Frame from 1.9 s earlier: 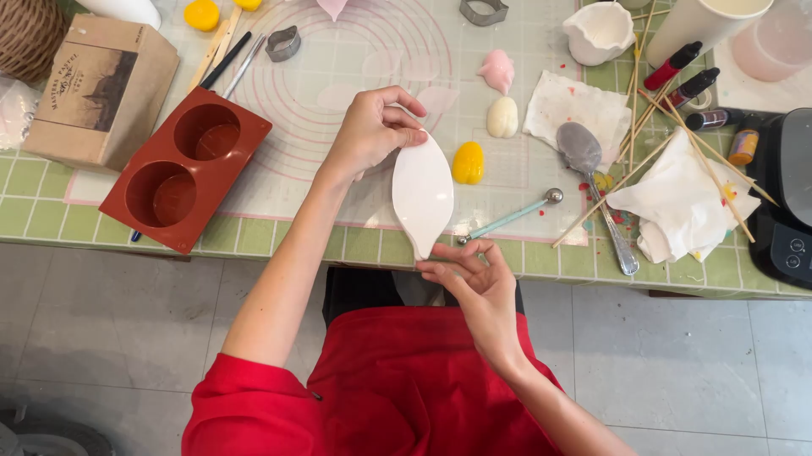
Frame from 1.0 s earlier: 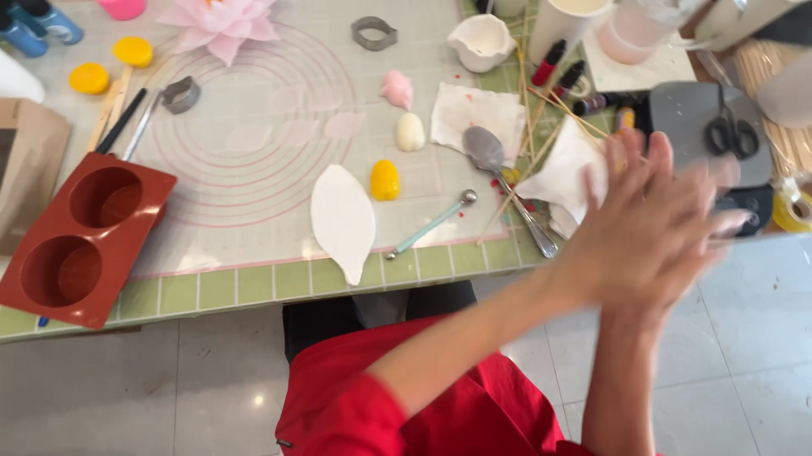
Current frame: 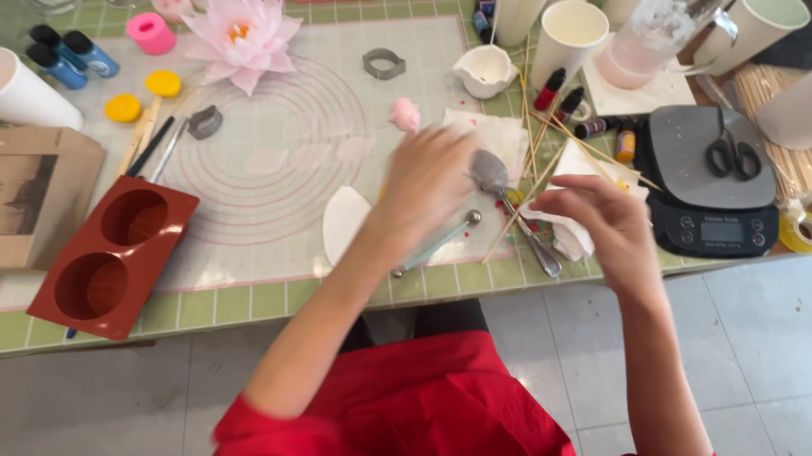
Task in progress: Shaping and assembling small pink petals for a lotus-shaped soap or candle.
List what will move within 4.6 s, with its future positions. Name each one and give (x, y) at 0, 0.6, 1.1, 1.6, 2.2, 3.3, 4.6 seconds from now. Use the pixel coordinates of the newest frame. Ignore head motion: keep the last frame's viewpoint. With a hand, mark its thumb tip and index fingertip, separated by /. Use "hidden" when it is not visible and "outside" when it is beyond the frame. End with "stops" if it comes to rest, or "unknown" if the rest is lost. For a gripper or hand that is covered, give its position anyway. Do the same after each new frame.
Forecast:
yellow egg-shaped lump: (383, 188) (377, 145) (345, 58) (332, 52) stops
pink lump: (405, 114) (402, 116) (412, 79) (411, 26) (403, 16) (411, 39) (411, 39)
cream egg-shaped lump: (413, 155) (413, 155) (413, 155) (413, 155) (396, 87) (370, 47) (370, 47)
larger metal petal cutter: (383, 63) (383, 63) (383, 63) (383, 46) (405, 86) stops
left hand: (464, 182)/(474, 145) (380, 167)/(387, 123) (342, 76)/(350, 32) (372, 55)/(380, 30) (400, 100)/(413, 71) (332, 237)/(317, 200) (350, 295)/(345, 284)
right hand: (564, 200)/(554, 182) (394, 131)/(411, 98) (405, 95)/(421, 66) (403, 40)/(428, 25) (407, 65)/(389, 53) (376, 252)/(371, 201) (375, 291)/(360, 274)

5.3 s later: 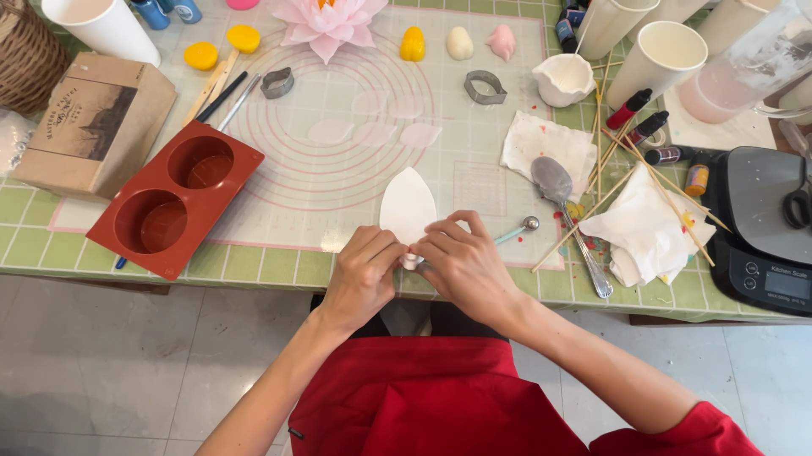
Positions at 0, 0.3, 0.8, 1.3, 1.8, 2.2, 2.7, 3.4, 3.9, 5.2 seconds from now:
left hand: (395, 258)/(404, 253) (401, 263)/(403, 249) (391, 248)/(396, 248) (404, 254)/(400, 228) (390, 236)/(397, 229) (398, 240)/(401, 214) (390, 222)/(396, 216) (397, 226)/(400, 210) (392, 224)/(397, 207) (389, 224)/(391, 222)
right hand: (423, 270)/(417, 251) (428, 270)/(421, 253) (436, 269)/(419, 235) (431, 249)/(418, 228) (435, 240)/(416, 221) (435, 233)/(418, 215) (428, 226)/(416, 209) (425, 225)/(415, 209) (426, 221)/(413, 205) (430, 232)/(406, 219)

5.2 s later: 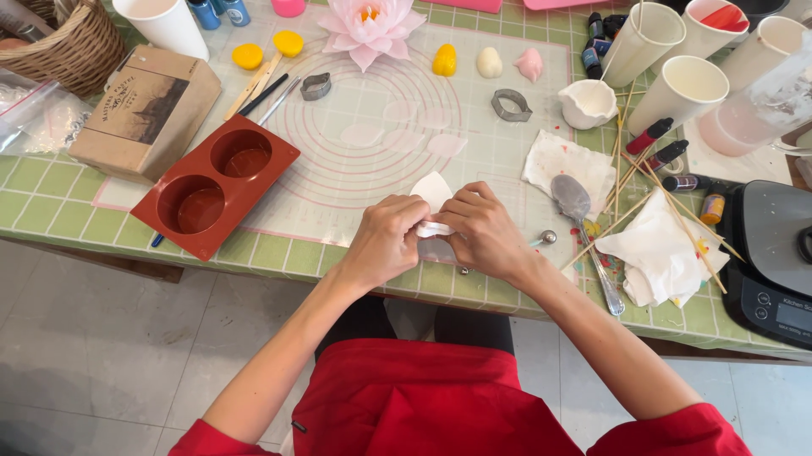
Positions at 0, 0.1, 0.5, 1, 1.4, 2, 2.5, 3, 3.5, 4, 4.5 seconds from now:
white leaf-shaped veiner mold, top half: (431, 210) (432, 210) (427, 216) (427, 198) (362, 204) (364, 218) stops
white leaf-shaped veiner mold, bottom half: hidden hidden (428, 256) (427, 226) stops
thin pale pink petal: hidden hidden hidden hidden hidden (460, 218) (465, 221) (464, 237) (473, 240) (500, 209) (508, 209)
left hand: (416, 225)/(418, 223) (414, 225)/(418, 222) (424, 291)/(427, 243) (398, 210)/(402, 212) (325, 235)/(328, 236) (397, 231)/(397, 219) (440, 219)/(439, 222) (453, 235)/(449, 241) (373, 157)/(373, 128) (371, 162)/(371, 139) (368, 142)/(373, 122)
right hand: (453, 237)/(432, 222) (450, 233)/(432, 219) (451, 258)/(432, 223) (489, 240)/(474, 232) (427, 272)/(430, 239) (497, 208)/(480, 209) (501, 236)/(484, 234) (478, 249)/(465, 243) (489, 247)/(474, 240) (520, 220)/(502, 215) (522, 214)/(514, 207)

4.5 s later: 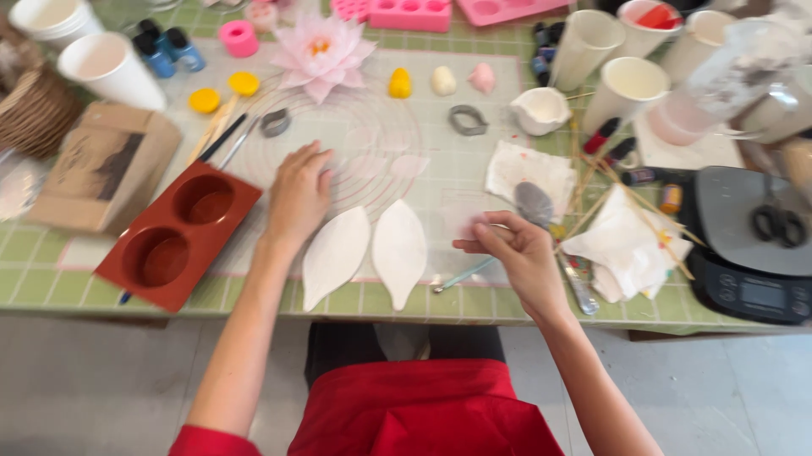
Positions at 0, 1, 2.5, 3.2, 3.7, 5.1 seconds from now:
thin pale pink petal: (467, 225) (707, 9) hidden hidden hidden hidden
left hand: (327, 174)/(329, 154) (552, 89)/(549, 81) (366, 106)/(379, 95) (363, 100)/(377, 88) (373, 110)/(388, 91) (378, 164)/(388, 151)
right hand: (481, 230)/(473, 222) (723, 1)/outside (455, 121)/(451, 117) (445, 166)/(438, 161) (447, 166)/(441, 160) (410, 195)/(398, 202)

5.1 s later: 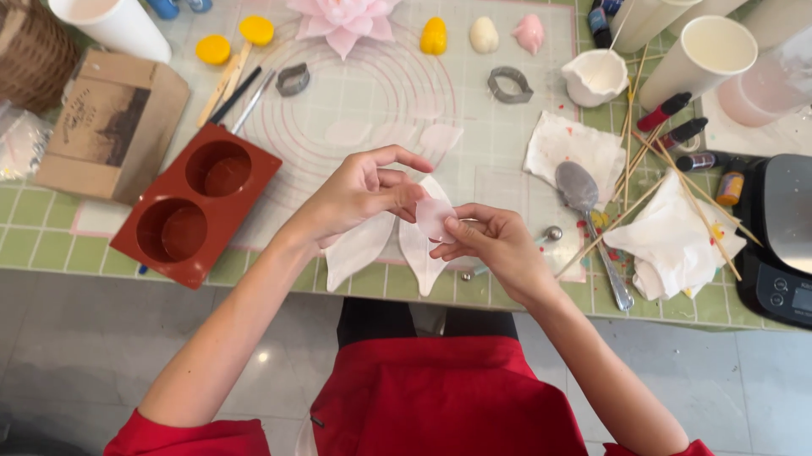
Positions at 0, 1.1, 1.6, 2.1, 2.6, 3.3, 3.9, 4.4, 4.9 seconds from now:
white leaf-shaped veiner mold, top half: (359, 246) (359, 246) (359, 246) (361, 243) (363, 240) (413, 234) (422, 236) stops
thin pale pink petal: (434, 218) (431, 253) (430, 251) (428, 251) (428, 251) hidden hidden hidden hidden
left hand: (422, 194)/(432, 175) (428, 240)/(445, 225) (434, 232)/(436, 225) (408, 232)/(410, 210) (360, 295)/(335, 256) (413, 260)/(412, 236) (429, 283)/(435, 270) (433, 300)/(432, 281) (432, 301)/(432, 289)
right hand: (451, 221)/(436, 224) (443, 300)/(434, 279) (439, 303)/(430, 284) (442, 300)/(432, 278) (439, 274)/(432, 240) (460, 253)/(449, 228) (452, 237)/(458, 213) (449, 226)/(454, 210) (448, 229)/(454, 213)

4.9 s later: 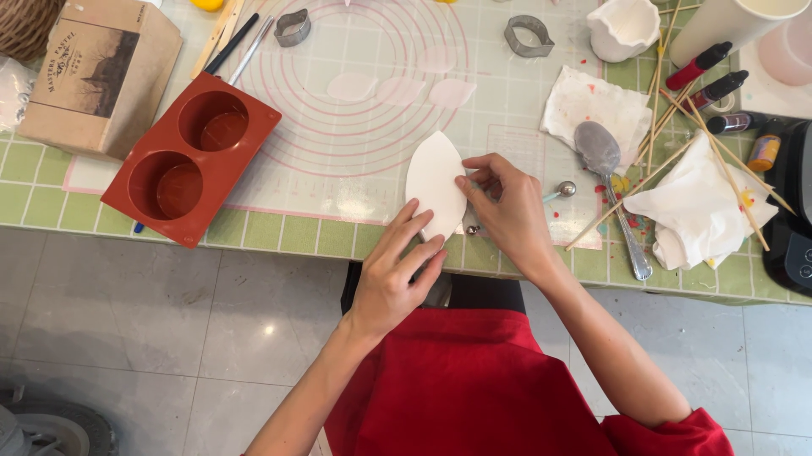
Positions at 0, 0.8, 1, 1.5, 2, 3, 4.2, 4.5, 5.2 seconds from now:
white leaf-shaped veiner mold, top half: (435, 187) (437, 186) (436, 184) (436, 184) (437, 181) (443, 178) stops
left hand: (441, 254)/(442, 242) (420, 254)/(421, 240) (426, 249)/(422, 238) (420, 232)/(432, 225) (425, 220)/(424, 226) (420, 216)/(428, 213) (432, 205)/(435, 194) (427, 201)/(430, 195) (445, 211)/(429, 189)
right hand: (460, 181)/(467, 165) (459, 266)/(445, 229) (455, 255)/(444, 230) (456, 244)/(449, 225) (458, 239)/(450, 217) (468, 237)/(452, 197) (460, 215)/(461, 190) (464, 206)/(458, 185) (460, 205)/(449, 178)

